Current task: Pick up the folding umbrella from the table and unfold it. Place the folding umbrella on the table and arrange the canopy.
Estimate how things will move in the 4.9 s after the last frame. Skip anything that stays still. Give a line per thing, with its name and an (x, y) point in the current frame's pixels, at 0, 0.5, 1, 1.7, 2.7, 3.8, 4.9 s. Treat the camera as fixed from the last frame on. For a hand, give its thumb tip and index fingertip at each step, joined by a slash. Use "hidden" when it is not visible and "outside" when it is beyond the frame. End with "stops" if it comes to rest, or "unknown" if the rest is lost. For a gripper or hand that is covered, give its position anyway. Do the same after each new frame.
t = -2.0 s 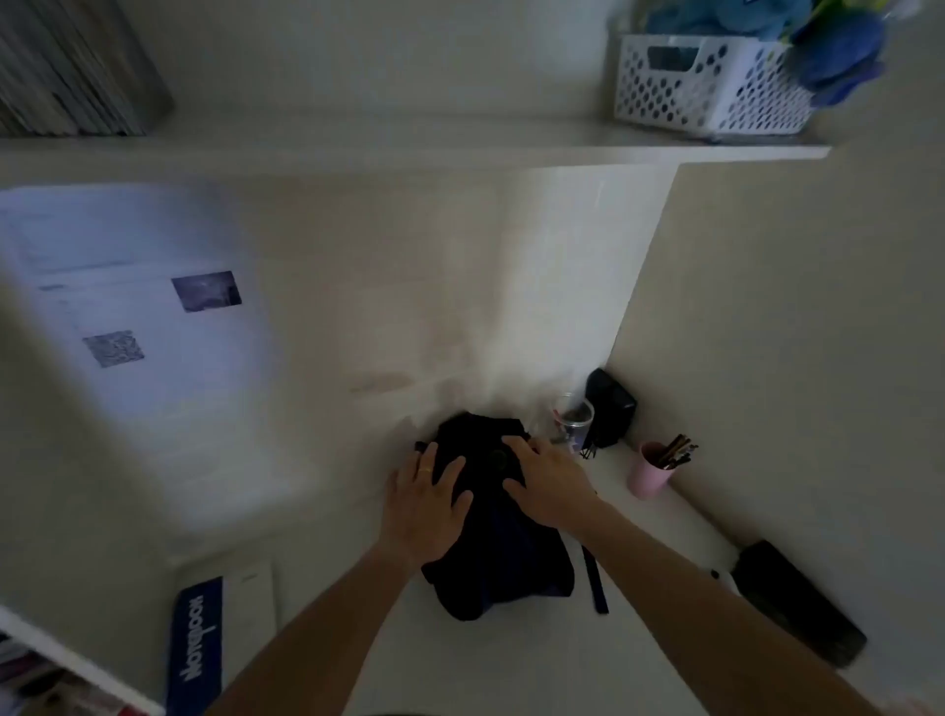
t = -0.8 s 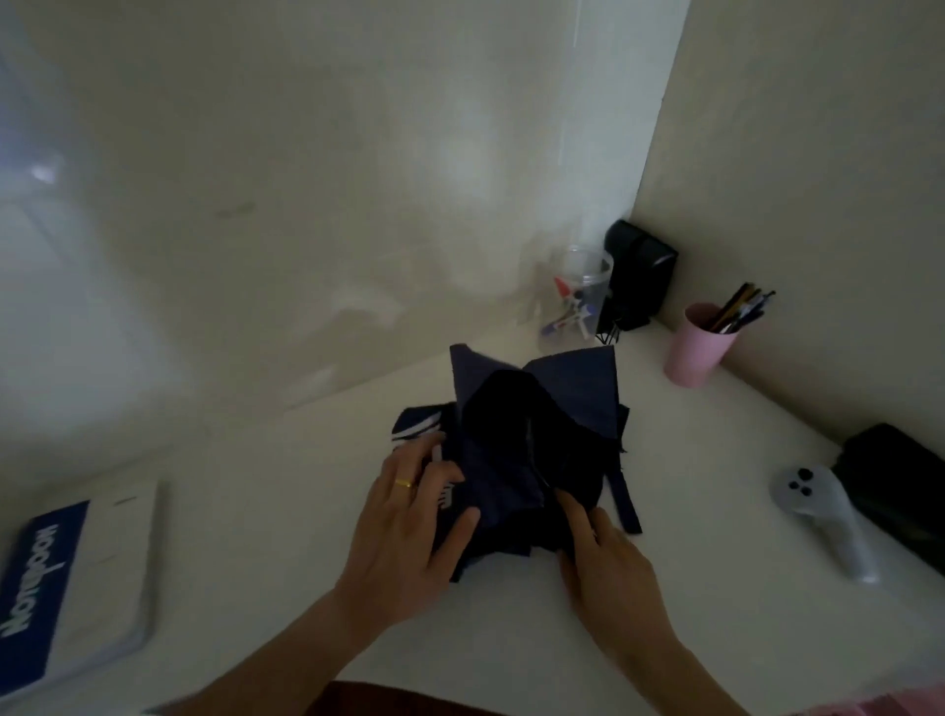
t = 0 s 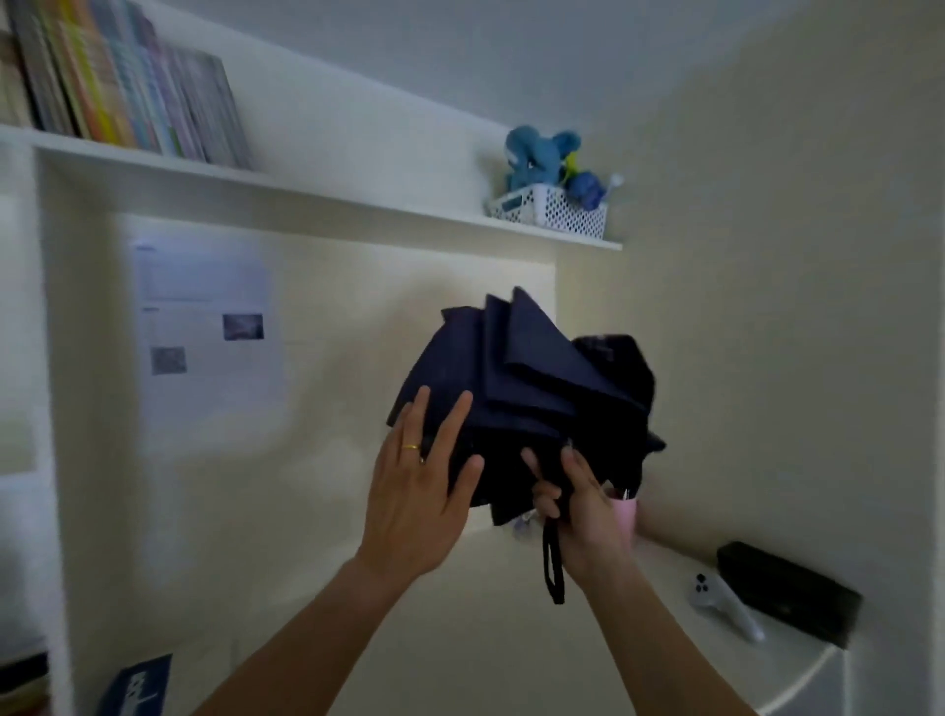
navy blue folding umbrella: (534, 402) (543, 391) (534, 409) (483, 466) (433, 616) (475, 599) (470, 579)
left hand: (475, 455)/(460, 394) (412, 439)/(395, 394) (406, 457)/(405, 442) (367, 481)/(392, 484) (402, 577)/(401, 575) (468, 588)/(417, 595) (478, 569)/(471, 570)
right hand: (555, 455)/(558, 451) (578, 458)/(561, 460) (564, 473)/(523, 465) (542, 517)/(508, 511) (450, 569)/(466, 543) (513, 528)/(501, 544) (497, 545)/(482, 553)

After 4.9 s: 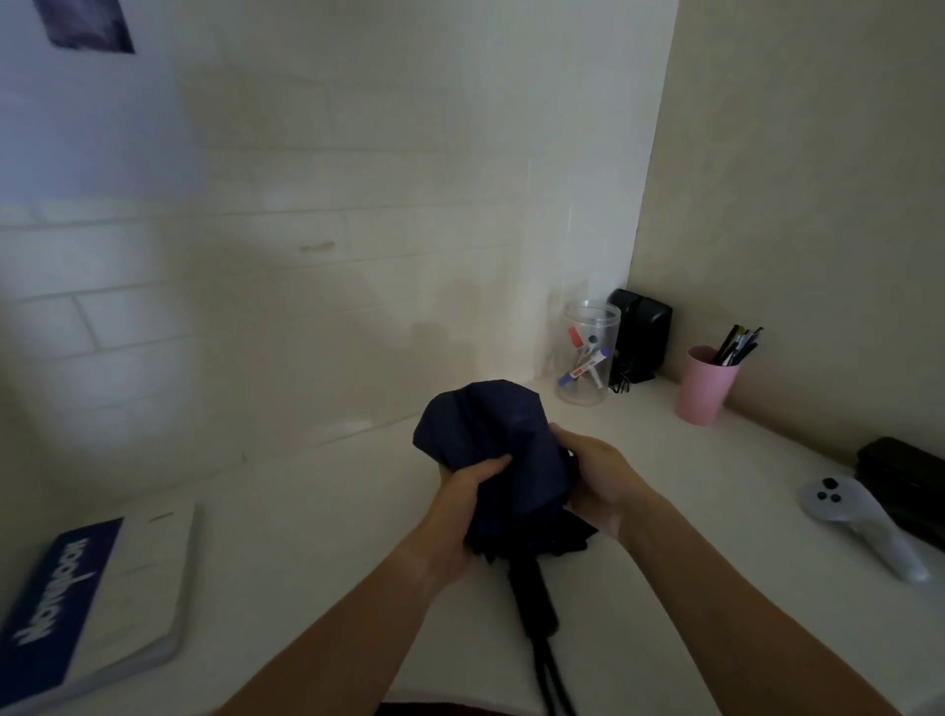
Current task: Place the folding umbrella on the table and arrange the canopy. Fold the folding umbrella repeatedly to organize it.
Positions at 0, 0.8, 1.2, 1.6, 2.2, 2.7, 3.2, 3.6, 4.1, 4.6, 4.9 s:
navy blue folding umbrella: (505, 469) (417, 518) (416, 549) (416, 557) (406, 548) (402, 548) (405, 529) (419, 519) (413, 503) stops
left hand: (518, 462)/(506, 454) (438, 495)/(449, 431) (432, 556)/(417, 453) (397, 667)/(378, 592) outside/(405, 689) outside/(362, 708) (399, 645)/(412, 573) (381, 638)/(393, 556) (394, 510)/(395, 454) (393, 444)/(377, 409) (382, 440)/(370, 427)
right hand: (548, 428)/(524, 436) (475, 631)/(460, 661) outside outside (498, 611)/(494, 584) (443, 584)/(425, 521) (434, 590)/(429, 536) (454, 629)/(462, 534) (438, 476)/(436, 400) (461, 445)/(461, 407) (462, 451)/(463, 434)

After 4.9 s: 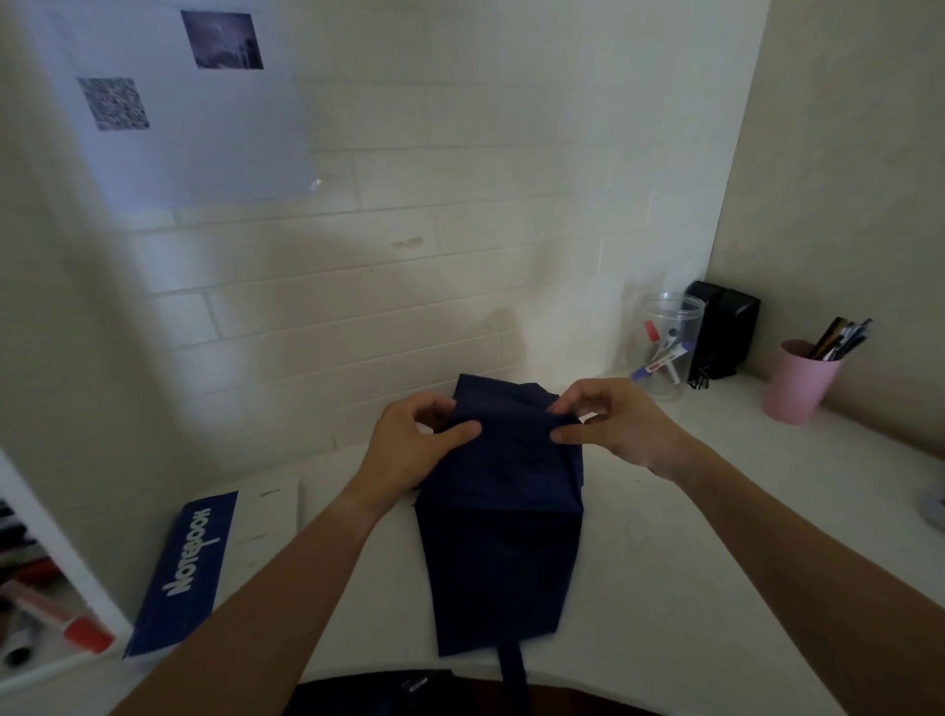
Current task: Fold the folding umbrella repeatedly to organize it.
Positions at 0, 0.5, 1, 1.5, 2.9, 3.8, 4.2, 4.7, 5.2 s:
navy blue folding umbrella: (502, 487) (498, 509) stops
left hand: (477, 426)/(462, 414) (465, 603)/(457, 587) (475, 585)/(441, 596) (478, 645)/(477, 625) (480, 634)/(474, 624) (487, 627)/(476, 618) (466, 629)/(453, 541) (442, 622)/(419, 546) (478, 607)/(465, 573)
right hand: (554, 440)/(557, 423) (565, 590)/(555, 541) (574, 573)/(577, 573) (556, 619)/(556, 583) (574, 622)/(579, 581) (568, 606)/(553, 602) (541, 621)/(520, 550) (561, 616)/(552, 562) (558, 573)/(566, 561)

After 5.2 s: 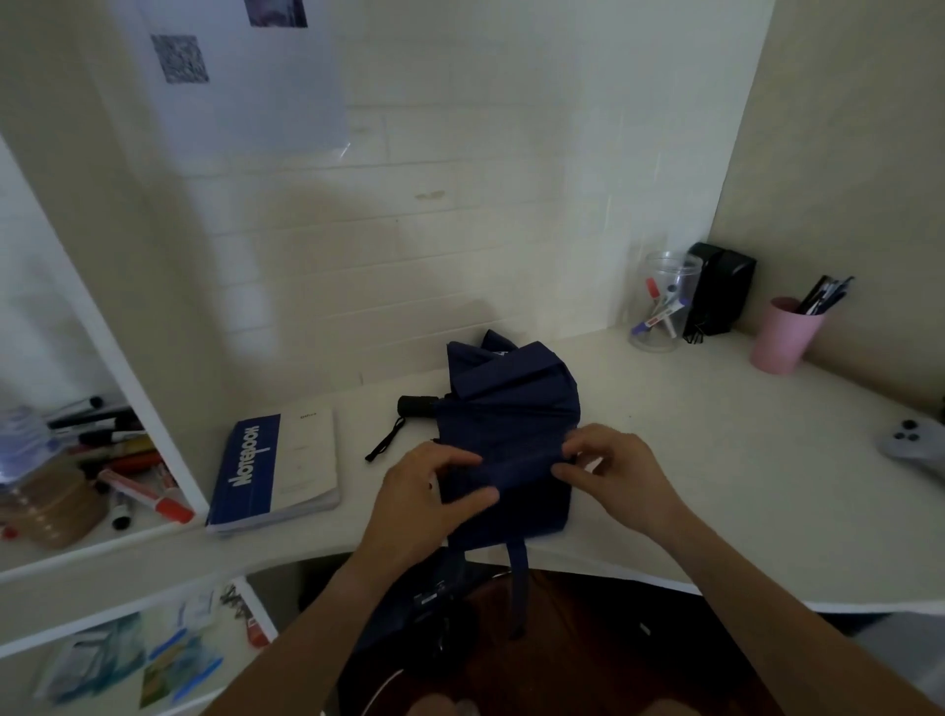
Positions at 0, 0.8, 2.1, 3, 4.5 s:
left hand: (490, 491)/(480, 467) (490, 532)/(480, 524) (479, 378)/(457, 407) (465, 442)/(442, 447) (473, 520)/(453, 444)
right hand: (556, 473)/(563, 462) (551, 464)/(534, 462) (533, 372)/(544, 376) (564, 480)/(558, 436) (529, 465)/(521, 444)

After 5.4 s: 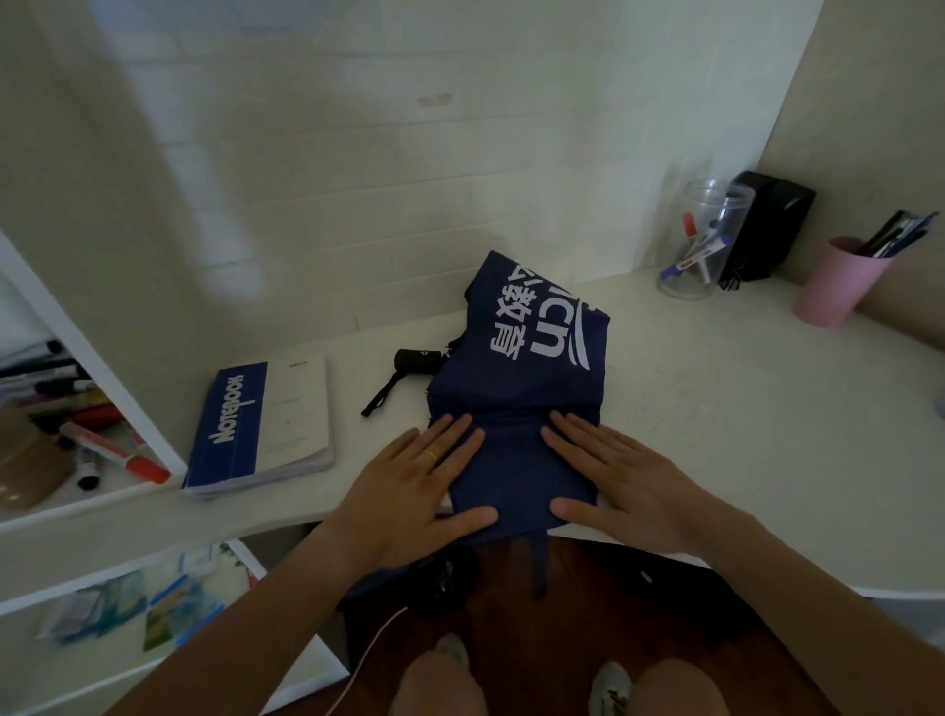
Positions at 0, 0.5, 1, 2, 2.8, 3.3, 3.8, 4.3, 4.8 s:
navy blue folding umbrella: (520, 387) (521, 387) (515, 405) (531, 408) (530, 397) (530, 408) stops
left hand: (490, 511)/(480, 427) (492, 510)/(484, 435) (482, 478)/(474, 455) (486, 437)/(457, 492) (473, 415)/(484, 386) (471, 440)/(477, 429) (471, 455)/(476, 432) (466, 406)/(457, 432) (467, 428)/(450, 462)
right hand: (555, 503)/(545, 425) (575, 349)/(576, 350) (595, 405)/(579, 411) (594, 410)/(575, 433) (578, 408)/(601, 409) (576, 439)/(587, 422) (603, 465)/(599, 446) (586, 442)/(584, 452) (591, 477)/(606, 446)

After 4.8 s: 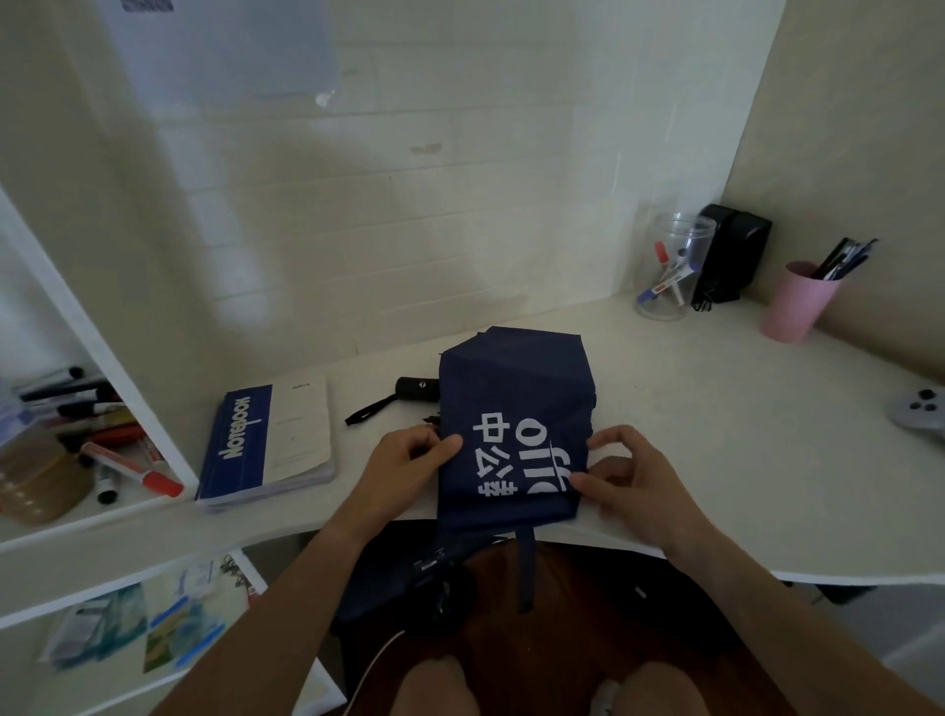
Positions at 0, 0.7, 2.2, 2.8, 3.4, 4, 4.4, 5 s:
left hand: (458, 438)/(443, 468) (459, 462)/(436, 480) (498, 512)/(506, 451) (493, 516)/(495, 463) (474, 460)/(437, 398) (470, 515)/(472, 463) (461, 508)/(464, 459) (496, 497)/(504, 444)
right hand: (571, 479)/(584, 451) (539, 494)/(544, 482) (565, 340)/(576, 338) (569, 481)/(566, 428) (570, 513)/(563, 502) (573, 493)/(575, 499) (534, 494)/(521, 445) (536, 480)/(526, 449)

